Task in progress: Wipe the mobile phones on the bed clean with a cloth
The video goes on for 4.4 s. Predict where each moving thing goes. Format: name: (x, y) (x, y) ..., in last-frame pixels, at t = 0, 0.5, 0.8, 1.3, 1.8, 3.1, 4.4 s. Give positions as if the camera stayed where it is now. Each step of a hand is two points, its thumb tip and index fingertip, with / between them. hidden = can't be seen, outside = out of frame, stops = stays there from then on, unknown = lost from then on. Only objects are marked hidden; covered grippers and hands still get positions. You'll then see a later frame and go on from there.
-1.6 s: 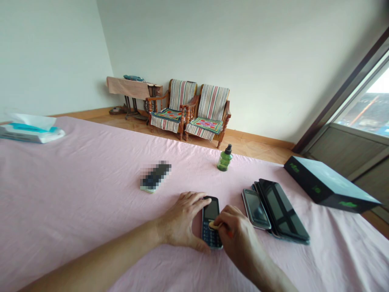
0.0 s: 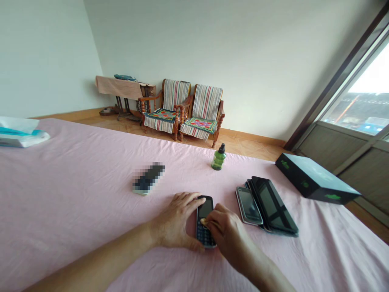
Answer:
yellow cleaning cloth: (204, 221) (208, 222) (204, 227) (198, 231) (205, 232) (202, 222) (213, 227)
right hand: (210, 222)/(205, 233) (212, 221)/(209, 232) (211, 229)/(208, 242) (208, 232)/(203, 249) (212, 232)/(205, 244) (210, 223)/(201, 230) (219, 227)/(212, 235)

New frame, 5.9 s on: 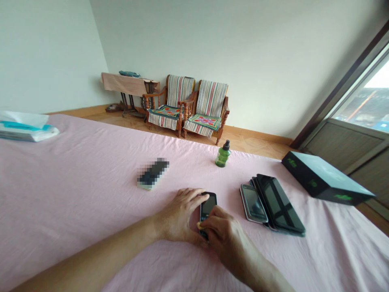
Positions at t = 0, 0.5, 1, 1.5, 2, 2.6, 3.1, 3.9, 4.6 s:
yellow cleaning cloth: (199, 225) (214, 229) (208, 229) (206, 228) (225, 231) (218, 228) (217, 233) (199, 230) (218, 233)
right hand: (210, 230)/(199, 238) (224, 230)/(213, 239) (218, 228)/(210, 240) (216, 230)/(205, 239) (229, 226)/(221, 236) (227, 227)/(219, 239) (228, 232)/(216, 242) (208, 232)/(202, 246) (230, 232)/(218, 242)

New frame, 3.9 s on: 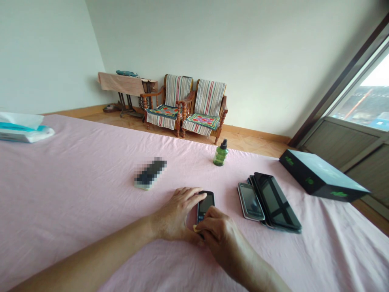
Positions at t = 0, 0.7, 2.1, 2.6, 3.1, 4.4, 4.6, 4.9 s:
yellow cleaning cloth: (196, 229) (215, 231) (214, 231) (203, 232) (202, 232) (201, 231) (197, 230) (211, 232)
right hand: (205, 231)/(199, 245) (227, 231)/(215, 240) (225, 231)/(215, 243) (213, 234)/(205, 247) (212, 234)/(205, 250) (210, 232)/(202, 245) (206, 232)/(199, 245) (221, 232)/(216, 246)

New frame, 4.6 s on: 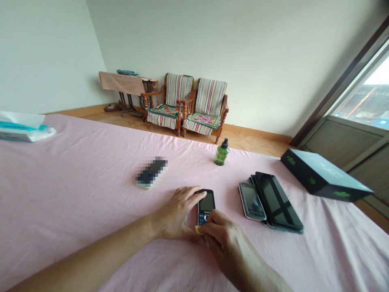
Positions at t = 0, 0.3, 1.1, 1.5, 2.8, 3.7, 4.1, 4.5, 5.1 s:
yellow cleaning cloth: (198, 230) (212, 231) (216, 226) (216, 235) (198, 231) (205, 236) (203, 235) (217, 236) (204, 234)
left hand: (204, 239)/(209, 195) (206, 244)/(209, 195) (207, 245)/(209, 194) (208, 246)/(209, 195) (205, 240)/(210, 195) stops
right hand: (207, 232)/(200, 245) (222, 232)/(217, 246) (225, 226)/(220, 241) (223, 232)/(218, 245) (208, 236)/(201, 250) (212, 235)/(209, 253) (211, 236)/(207, 252) (222, 233)/(221, 251) (210, 235)/(207, 253)

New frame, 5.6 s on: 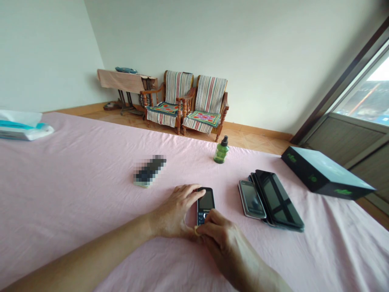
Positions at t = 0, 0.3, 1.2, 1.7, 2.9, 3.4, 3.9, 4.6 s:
yellow cleaning cloth: (197, 231) (205, 234) (208, 234) (221, 230) (215, 234) (209, 230) (213, 230) (213, 233)
right hand: (204, 233)/(199, 247) (213, 236)/(208, 252) (215, 233)/(212, 251) (224, 227)/(222, 242) (220, 230)/(216, 246) (218, 229)/(216, 246) (219, 228)/(214, 243) (221, 231)/(216, 246)

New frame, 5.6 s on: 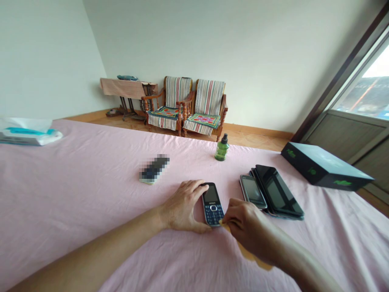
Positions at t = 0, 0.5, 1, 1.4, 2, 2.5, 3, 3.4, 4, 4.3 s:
yellow cleaning cloth: (227, 229) (229, 236) (228, 239) (226, 239) (221, 231) (215, 232) (228, 230) (223, 229) (208, 225) (236, 234)
right hand: (231, 219)/(226, 232) (225, 216)/(218, 227) (222, 217)/(219, 230) (219, 220)/(216, 235) (218, 217)/(212, 229) (216, 224)/(209, 237) (226, 221)/(220, 236) (225, 223)/(218, 234) (214, 222)/(214, 234) (231, 216)/(227, 225)

